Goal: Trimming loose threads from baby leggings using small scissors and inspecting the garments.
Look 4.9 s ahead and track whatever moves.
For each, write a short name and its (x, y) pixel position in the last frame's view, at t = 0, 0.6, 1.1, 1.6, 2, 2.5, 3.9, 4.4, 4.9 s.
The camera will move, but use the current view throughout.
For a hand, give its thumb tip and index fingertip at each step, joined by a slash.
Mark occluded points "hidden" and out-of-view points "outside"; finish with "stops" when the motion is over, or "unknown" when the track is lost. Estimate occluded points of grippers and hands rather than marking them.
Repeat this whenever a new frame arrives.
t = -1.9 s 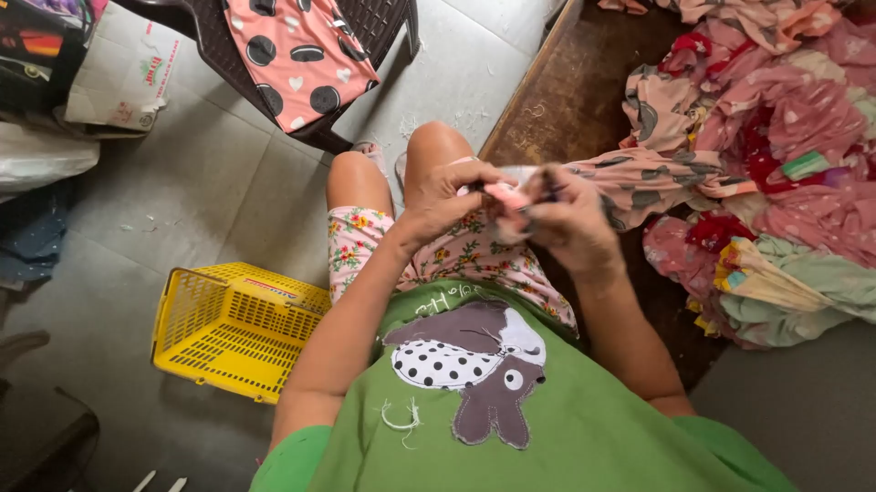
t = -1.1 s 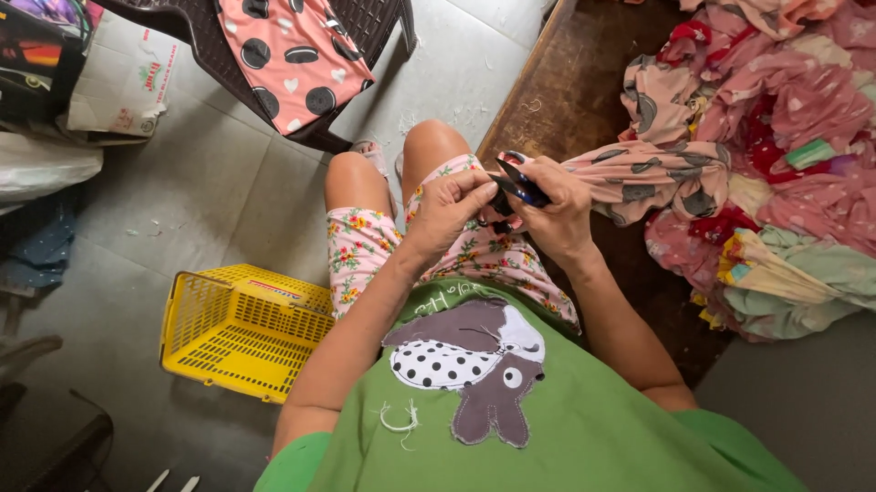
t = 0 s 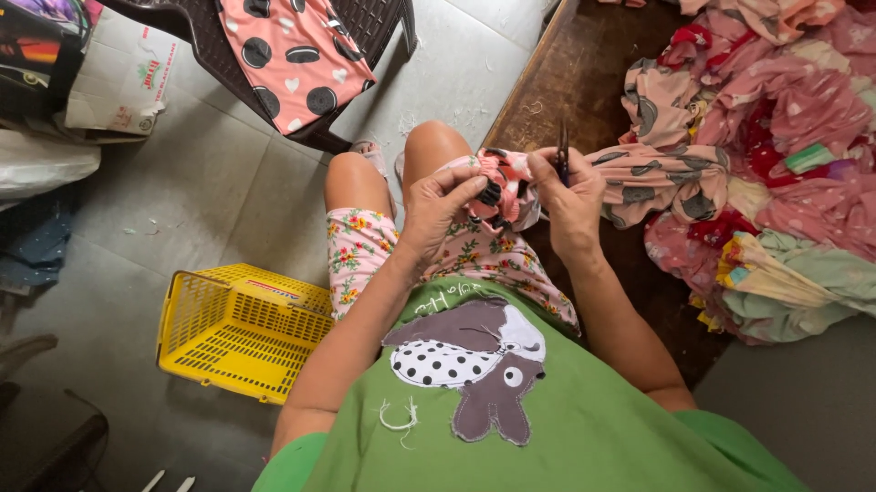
small black thread snips: (563, 156) (518, 189) (545, 178) (517, 186) (518, 184) (527, 174) (527, 190) (555, 170) (531, 183)
left hand: (481, 179)/(483, 170) (498, 184)/(498, 176) (489, 174)/(487, 163) (491, 174)/(489, 162) (494, 173)/(492, 161) (503, 183)/(503, 173) (504, 175)/(505, 169) (501, 172)/(503, 164) (506, 185)/(510, 178)
right hand: (529, 157)/(531, 157) (502, 183)/(503, 174) (509, 175)/(511, 167) (505, 191)/(509, 191) (507, 187)/(509, 189) (500, 169)/(506, 169) (516, 191)/(521, 195) (547, 171)/(542, 185) (519, 183)/(519, 177)

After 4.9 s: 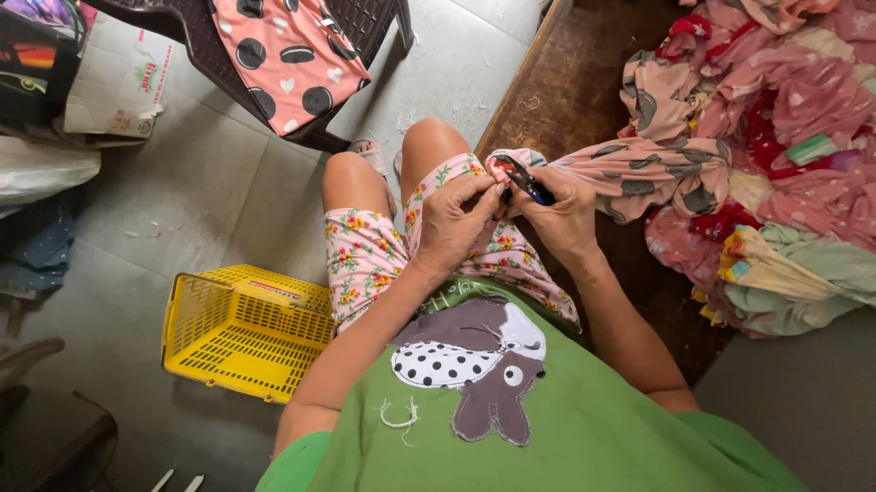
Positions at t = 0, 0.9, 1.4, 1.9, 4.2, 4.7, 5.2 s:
pink cookie-print baby leggings: (624, 174) (624, 173) (625, 173) (625, 174) (623, 74) (605, 88) (622, 196)
small black thread snips: (526, 182) (543, 178) (540, 182) (549, 189) hidden hidden hidden
right hand: (513, 182)/(513, 176) (501, 179)/(514, 172) (522, 185)/(522, 179) (520, 190)/(523, 186) (856, 26)/outside unknown

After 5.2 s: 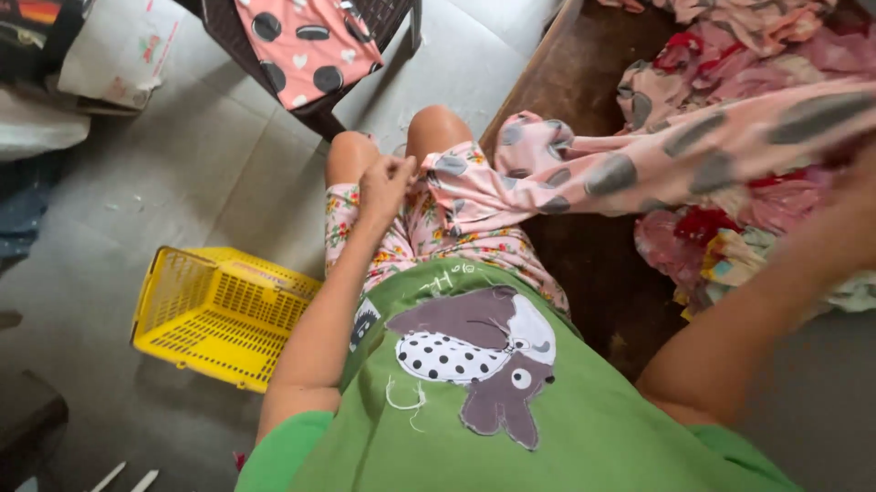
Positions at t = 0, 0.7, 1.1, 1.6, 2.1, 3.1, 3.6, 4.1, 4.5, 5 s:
pink cookie-print baby leggings: (630, 167) (599, 167) (587, 161) (605, 158) (605, 152) stops
small black thread snips: hidden (484, 198) (493, 245) (539, 207) (516, 240) (521, 193) (516, 196) (516, 190) (516, 197) (551, 185)
left hand: (412, 160)/(411, 166) (459, 193)/(455, 196) (445, 186)/(452, 199) (483, 218)/(494, 167) (468, 194)/(473, 191) (486, 189)/(485, 178) (498, 191)/(499, 186) (496, 191)/(500, 185) (493, 190)/(496, 181) (507, 189)/(518, 182)
right hand: (815, 121)/outside (458, 212)/(472, 171) (474, 249)/(478, 236) (500, 212)/(513, 202) (487, 246)/(491, 232) (507, 199)/(514, 199) (503, 201)/(509, 208) (505, 192)/(507, 205) (503, 205)/(505, 193) (536, 202)/(534, 211)

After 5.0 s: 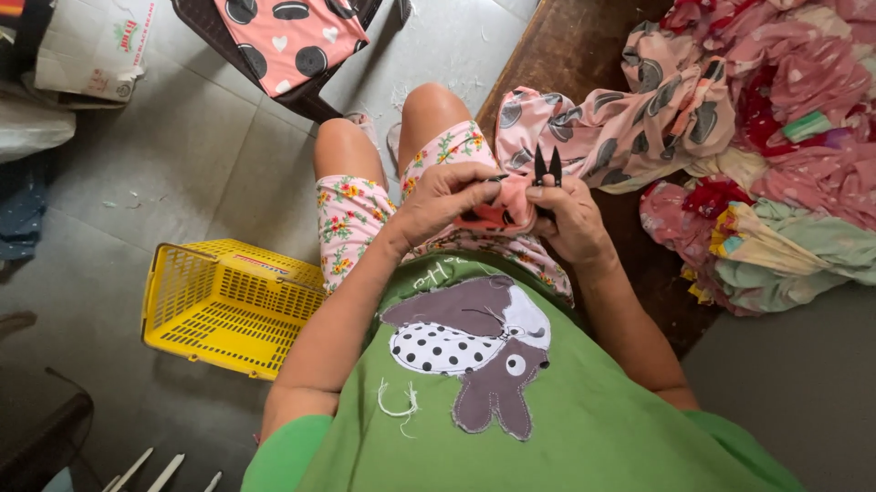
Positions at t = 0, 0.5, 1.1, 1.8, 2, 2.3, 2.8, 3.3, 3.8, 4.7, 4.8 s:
pink cookie-print baby leggings: (606, 135) (609, 133) (625, 129) (609, 132) (613, 132) (607, 134) (609, 134) (637, 134) (632, 108) (617, 129) (615, 130)
small black thread snips: (547, 174) (542, 184) (582, 139) (538, 162) (554, 144) (515, 182) (525, 187) (566, 103) (602, 124) (556, 178) (538, 176)
left hand: (498, 184)/(510, 176) (494, 175)/(505, 170) (473, 171)/(482, 169) (482, 180)/(490, 174) (480, 174)/(489, 168) (481, 169)/(490, 163) (490, 174)/(499, 164) (492, 271)/(501, 267) (505, 131)/(500, 94) (517, 188)/(517, 168) (518, 193)/(521, 175)
right hand: (532, 192)/(530, 202) (498, 187)/(516, 154) (545, 133)/(547, 144) (498, 162)/(502, 165) (519, 150)/(522, 140) (499, 184)/(510, 181) (509, 178)/(510, 191) (533, 111)/(561, 83) (562, 147)/(577, 134) (508, 179)/(522, 152) (502, 181)/(510, 164)

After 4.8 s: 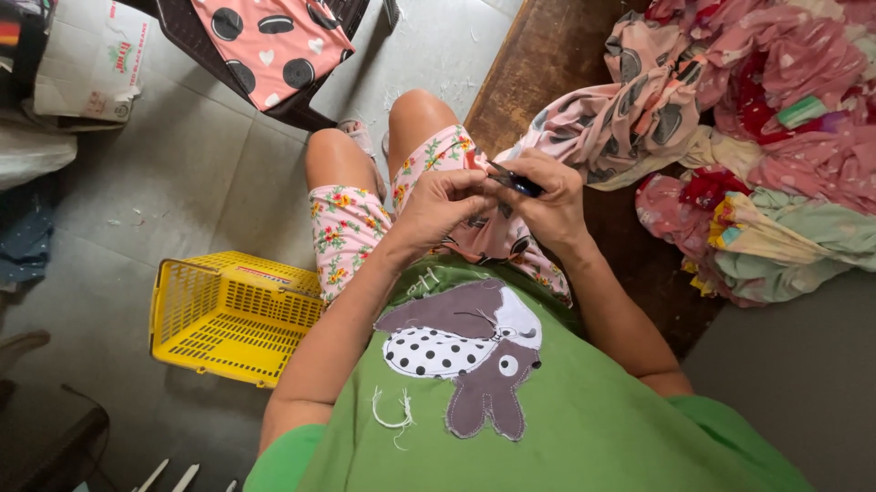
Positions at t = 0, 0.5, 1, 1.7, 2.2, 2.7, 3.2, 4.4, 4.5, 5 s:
pink cookie-print baby leggings: (591, 130) (588, 128) (590, 129) (580, 130) (579, 130) (615, 121) (592, 134) stops
small black thread snips: (516, 180) (537, 176) (520, 184) (511, 189) (525, 199) (563, 141) (523, 173) (492, 165) stops
left hand: (499, 198)/(501, 179) (484, 198)/(481, 169) (492, 186)/(493, 170) (478, 169)/(475, 146) (475, 173)/(476, 146) (497, 174)/(503, 165) (481, 173)/(488, 164) (471, 161)/(474, 148) stops
right hand: (481, 187)/(487, 169) (481, 173)/(495, 166) (492, 186)/(493, 181) (470, 197)/(501, 173) (494, 195)/(499, 189) (528, 143)/(526, 144) (487, 170)/(493, 161) (483, 174)/(485, 182) stops

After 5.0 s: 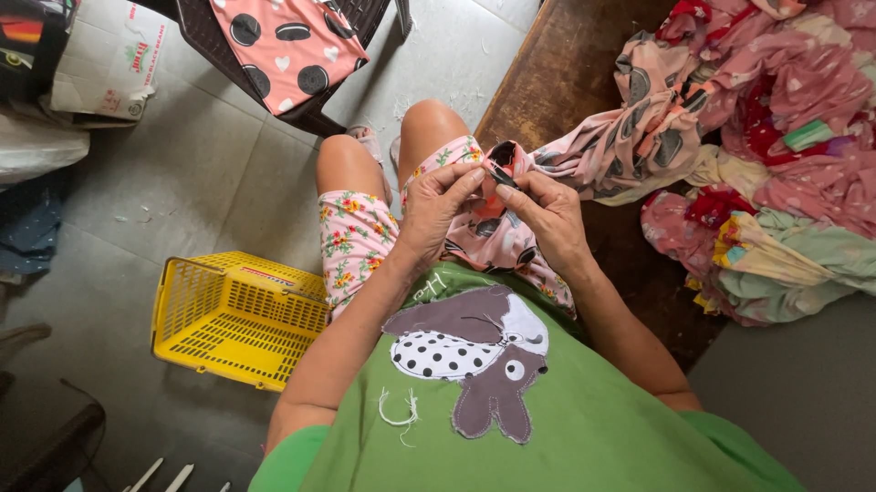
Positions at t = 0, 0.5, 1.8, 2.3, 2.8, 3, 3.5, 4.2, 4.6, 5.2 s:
pink cookie-print baby leggings: (602, 150) (608, 150) (550, 134) (536, 50) (399, 159) (396, 144) (517, 312) (400, 115) (346, 171) (514, 87)
small black thread snips: (502, 176) (535, 168) (578, 246) (578, 246) (578, 246) (578, 246) (578, 246) (578, 246) (578, 246) hidden
left hand: (485, 176)/(489, 165) (482, 166)/(489, 159) (428, 137)/(420, 116) (374, 219)/(379, 205) (409, 236)/(272, 138) (318, 70)/outside outside/(659, 487) (249, 86)/(254, 63) (272, 112)/outside (435, 221)/(448, 179)
right hand: (497, 189)/(500, 197) (490, 169)/(506, 137) (719, 84)/(716, 67) (553, 135)/(539, 147) unknown

